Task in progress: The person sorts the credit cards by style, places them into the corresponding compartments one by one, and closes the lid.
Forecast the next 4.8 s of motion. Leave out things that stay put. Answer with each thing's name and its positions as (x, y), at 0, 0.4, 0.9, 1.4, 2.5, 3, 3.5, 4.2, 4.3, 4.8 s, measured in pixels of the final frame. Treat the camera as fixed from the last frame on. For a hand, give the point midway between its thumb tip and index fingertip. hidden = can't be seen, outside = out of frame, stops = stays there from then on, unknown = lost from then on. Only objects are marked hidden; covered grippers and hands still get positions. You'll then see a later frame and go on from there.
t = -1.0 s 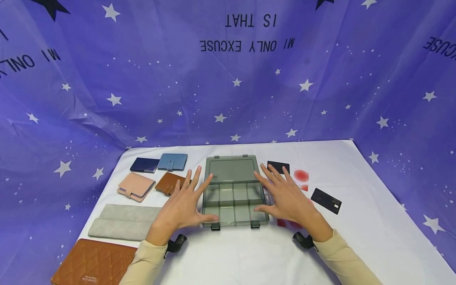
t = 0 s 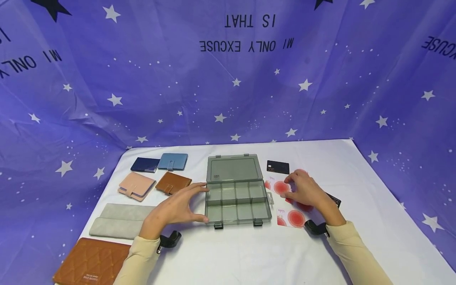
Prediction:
red and white card: (277, 187) (279, 182) (245, 181) (225, 193) (222, 195) stops
red and white card: (301, 172) (301, 172) (301, 172) (301, 172) (301, 172) (300, 177) (303, 182) (293, 171) (287, 169) (241, 183)
right hand: (284, 190) (288, 179) (254, 179) (230, 187) (265, 172) (295, 174) (302, 178) (302, 164) (296, 163) (251, 177)

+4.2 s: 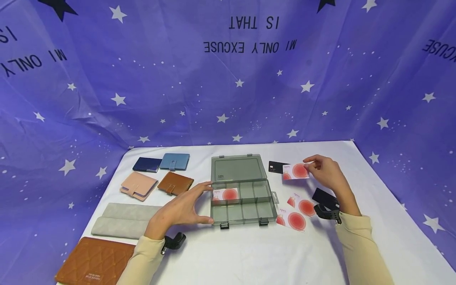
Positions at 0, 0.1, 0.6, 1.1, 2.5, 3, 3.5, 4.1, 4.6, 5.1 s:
red and white card: (296, 171) (289, 169) (244, 182) (237, 192) (221, 195) stops
red and white card: (302, 205) (302, 205) (302, 205) (302, 205) (302, 205) (298, 204) (299, 203) (287, 178) (242, 186) (227, 194)
right hand: (304, 165) (298, 163) (254, 177) (244, 187) (283, 187) (306, 206) (309, 209) (299, 180) (252, 184) (237, 192)

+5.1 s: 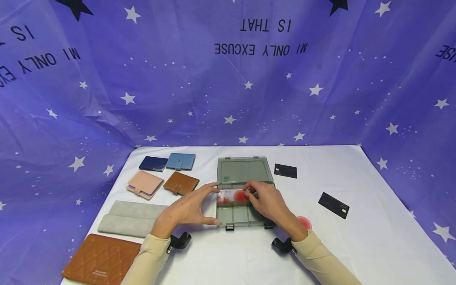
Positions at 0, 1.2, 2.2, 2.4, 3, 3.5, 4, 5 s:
red and white card: (304, 223) (304, 223) (303, 218) (303, 207) (260, 200) (235, 215) stops
right hand: (244, 193) (286, 195) (309, 217) (311, 207) (267, 199) (240, 213) stops

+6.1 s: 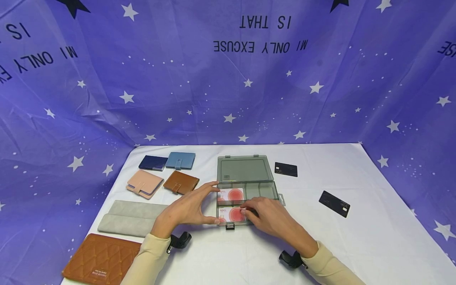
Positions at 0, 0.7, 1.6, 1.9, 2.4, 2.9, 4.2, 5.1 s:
black chip card: (334, 203) (334, 203) (334, 204) (317, 198) (267, 205) (265, 213) stops
right hand: (241, 211) (289, 190) (338, 206) (321, 195) (271, 201) (265, 208) (283, 167) (287, 172)

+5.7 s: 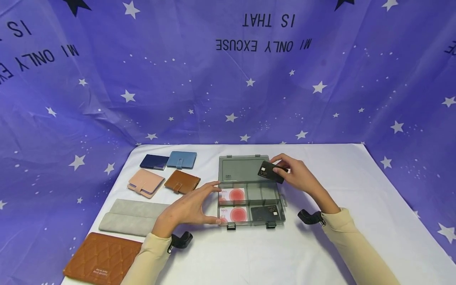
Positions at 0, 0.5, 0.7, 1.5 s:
black chip card: (271, 172) (262, 192) stops
left hand: (221, 207) (221, 206) (221, 206) (220, 187)
right hand: (272, 168) (259, 188) (258, 190) (266, 173)

